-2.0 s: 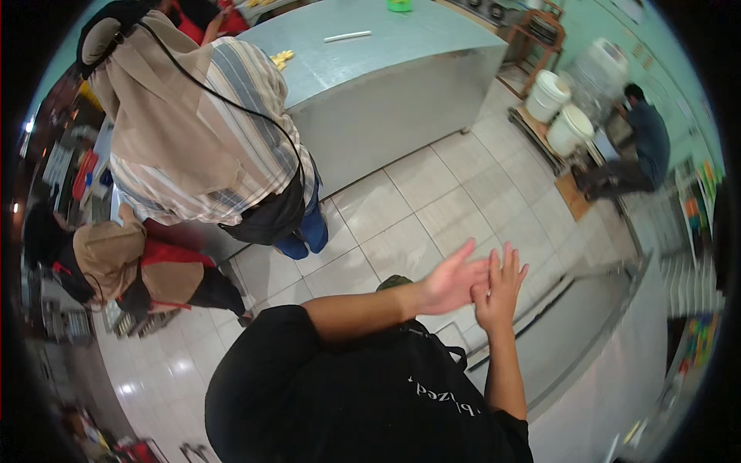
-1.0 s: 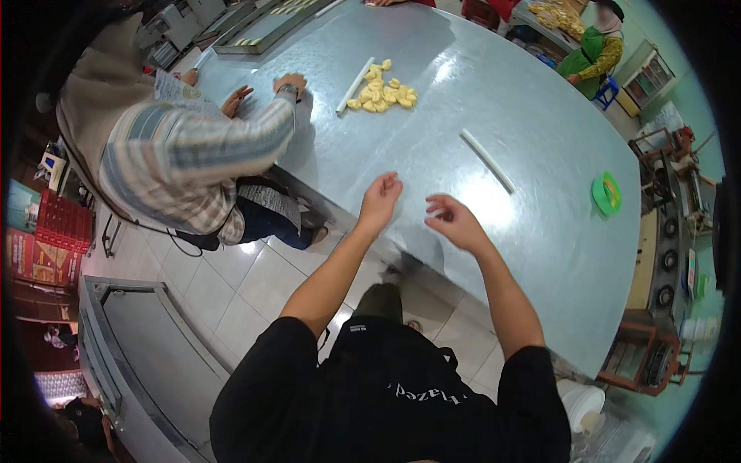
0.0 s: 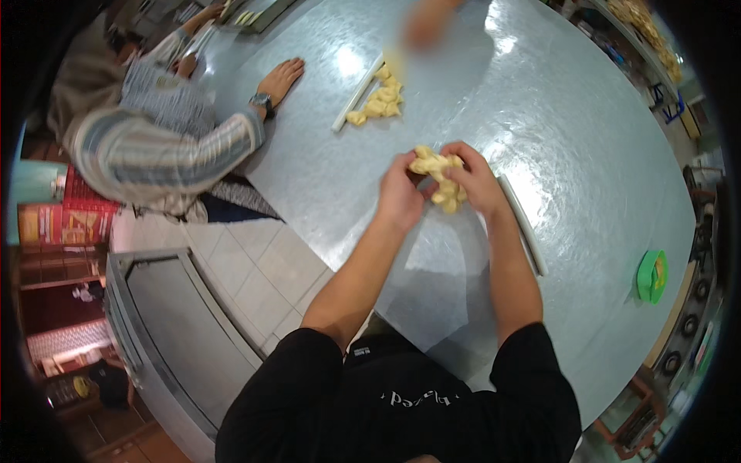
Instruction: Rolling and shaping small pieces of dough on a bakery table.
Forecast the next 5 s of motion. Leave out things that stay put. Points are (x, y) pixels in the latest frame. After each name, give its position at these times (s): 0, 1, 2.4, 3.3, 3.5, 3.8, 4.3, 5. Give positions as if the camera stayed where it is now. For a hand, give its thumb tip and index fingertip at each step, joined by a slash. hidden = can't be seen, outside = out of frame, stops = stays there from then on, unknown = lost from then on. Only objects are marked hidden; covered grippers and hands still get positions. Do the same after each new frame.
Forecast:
large clump of yellow dough pieces: (440, 176) (237, 443) (144, 397) stops
left hand: (409, 151)/(423, 150) (231, 450)/(224, 442) outside outside outside outside outside outside
right hand: (440, 176)/(438, 161) (234, 457)/(223, 455) outside outside outside outside outside outside

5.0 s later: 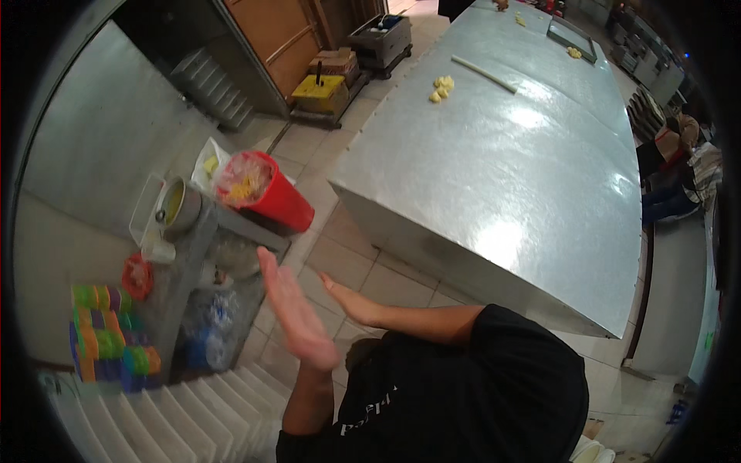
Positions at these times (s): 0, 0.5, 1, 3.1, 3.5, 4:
large clump of yellow dough pieces: (574, 52) (574, 52) (574, 52) (574, 52) (575, 64) (533, 45)
small clump of yellow dough pieces: (441, 88) (441, 88) (456, 103) (507, 45) stops
rectangular metal baking tray: (572, 38) (572, 38) (572, 38) (560, 36) (557, 37) (550, 44)
left hand: (314, 348)/(273, 265) (256, 215)/(249, 195) (292, 102)/(296, 92) (547, 45)/(551, 44) (545, 46)/(548, 46) (536, 57)/(539, 59)
right hand: (328, 287)/(313, 271) (398, 119)/(418, 106) (447, 110)/(470, 108) (559, 69)/(572, 72) (579, 72)/(588, 79) (535, 54)/(545, 66)

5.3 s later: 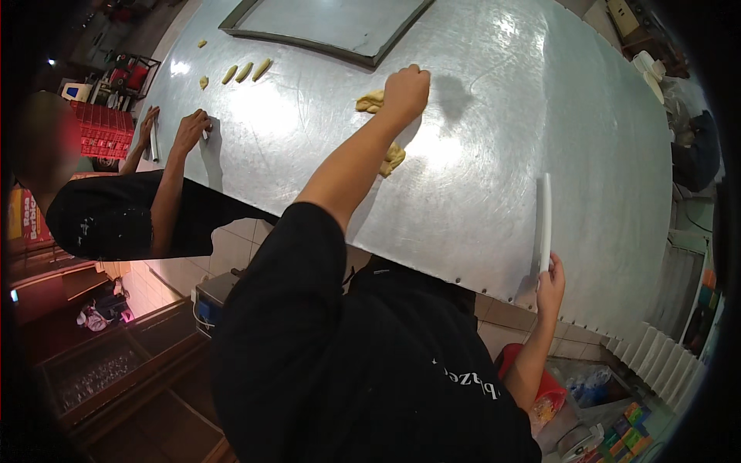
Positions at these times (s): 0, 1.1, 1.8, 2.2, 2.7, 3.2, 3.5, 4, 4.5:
rectangular metal baking tray: (330, 17) (321, 17) (365, 42) stops
white rolling pin: (545, 229) (513, 213) (546, 207) (513, 232) (509, 209) (538, 189) (541, 179) stops
small yellow dough piece: hidden (485, 206) (485, 206) (485, 206) (485, 209) (488, 209) (486, 210) (483, 216) (481, 222)
left hand: (426, 91)/(422, 84) (403, 67)/(403, 58) (494, 220)/(504, 199) (463, 230)/(475, 207) (485, 196)/(477, 154) (480, 237)/(484, 171) (481, 244)/(496, 185) (417, 243)/(434, 205) (375, 235)/(381, 195)
right hand: (542, 267)/(549, 250) (504, 260)/(512, 246) (537, 250)/(543, 238) (503, 250)/(507, 232) (502, 197)/(526, 175) (510, 209)/(525, 189) (474, 204)/(501, 182) (465, 201)/(490, 176) (476, 180)/(486, 161)

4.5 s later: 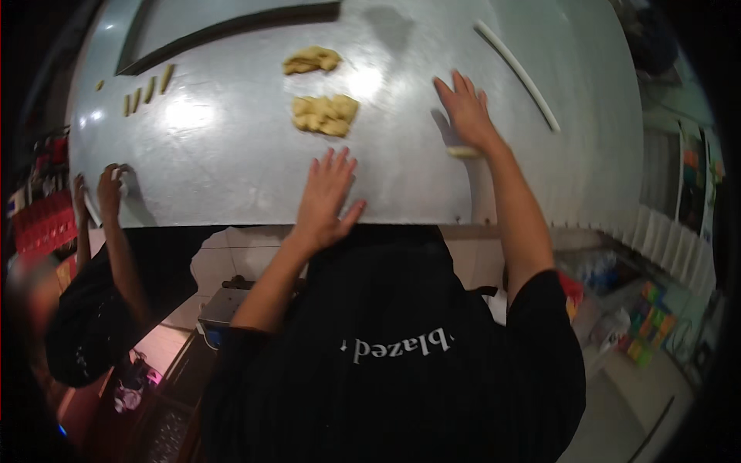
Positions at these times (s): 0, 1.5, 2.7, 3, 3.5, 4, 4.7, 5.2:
white rolling pin: (521, 74) (521, 74) (331, 117) (419, 88) (495, 177) (491, 148) (567, 46) (567, 46)
small yellow dough piece: (463, 152) (316, 15) outside stops
small yellow dough piece: hidden hidden (279, 122) (285, 135) (464, 163) (457, 157) (456, 168) (455, 176)
left hand: (359, 202)/(352, 159) (299, 14)/(305, 9) (280, 127)/(274, 118) (288, 135)/(290, 117) (440, 190)/(456, 160) (451, 134)/(440, 92) (462, 185)/(463, 116) (418, 213)/(432, 171)
right hand: (446, 110)/(449, 87) (328, 10)/(329, 9) (402, 134)/(398, 120) (453, 141)/(448, 129) (488, 195)/(494, 173) (467, 125)/(493, 97) (451, 145)/(467, 117) (438, 163)/(470, 132)

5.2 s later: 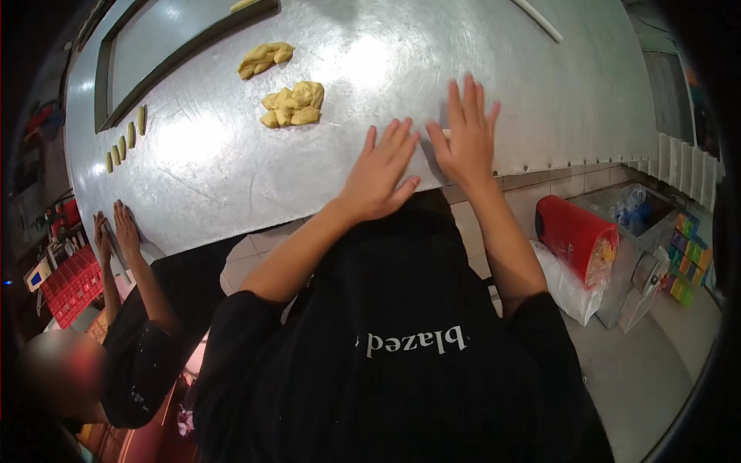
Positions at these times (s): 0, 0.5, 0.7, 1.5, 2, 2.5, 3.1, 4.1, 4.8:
white rolling pin: (533, 14) (533, 14) (533, 14) outside (339, 125) (246, 198) (254, 189) (345, 56) (544, 76)
small yellow dough piece: (446, 134) (443, 126) (441, 122) (588, 88) outside (207, 33) (202, 37) (189, 38) (189, 38)
small yellow dough piece: hidden hidden hidden hidden hidden hidden hidden (294, 126) (387, 115)
left hand: (415, 183)/(418, 135) (379, 192)/(371, 149) (382, 165)/(378, 126) outside (353, 145)/(353, 148) (275, 213)/(283, 213) (289, 210)/(296, 208) (295, 129)/(284, 126) (484, 137)/(470, 97)
right hand: (425, 126)/(450, 84) (407, 108)/(419, 75) (440, 94)/(431, 74) (594, 92)/(581, 82) outside (211, 19)/(205, 12) (212, 37)/(211, 31) (399, 124)/(395, 114) (542, 111)/(540, 93)

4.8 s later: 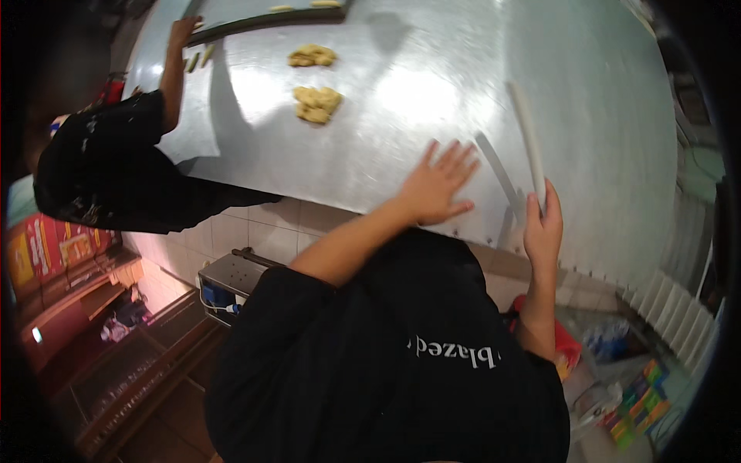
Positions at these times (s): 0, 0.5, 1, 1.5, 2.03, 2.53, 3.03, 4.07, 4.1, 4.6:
white rolling pin: (530, 150) (484, 173) (471, 182) (530, 134) (530, 134) (530, 134) (547, 80) (373, 81) stops
small yellow dough piece: (395, 142) (451, 166) (452, 164) (457, 146) (452, 162) (447, 180) (447, 180) (440, 181) (436, 170) outside
left hand: (466, 195)/(469, 155) (438, 160)/(436, 126) (442, 226)/(422, 159) (464, 196)/(457, 123) (389, 204)/(388, 162) (349, 195)/(333, 156) (361, 190)/(327, 152) (360, 195)/(335, 160) (356, 194)/(336, 161) (282, 134)/(274, 126)
right hand: (533, 194)/(541, 179) (460, 168)/(479, 137) (466, 205)/(468, 179) (443, 155)/(463, 123) (423, 152)/(450, 118) (429, 121)/(435, 102) (560, 119)/(566, 107) (449, 184)/(445, 174) (446, 178)/(443, 167) outside

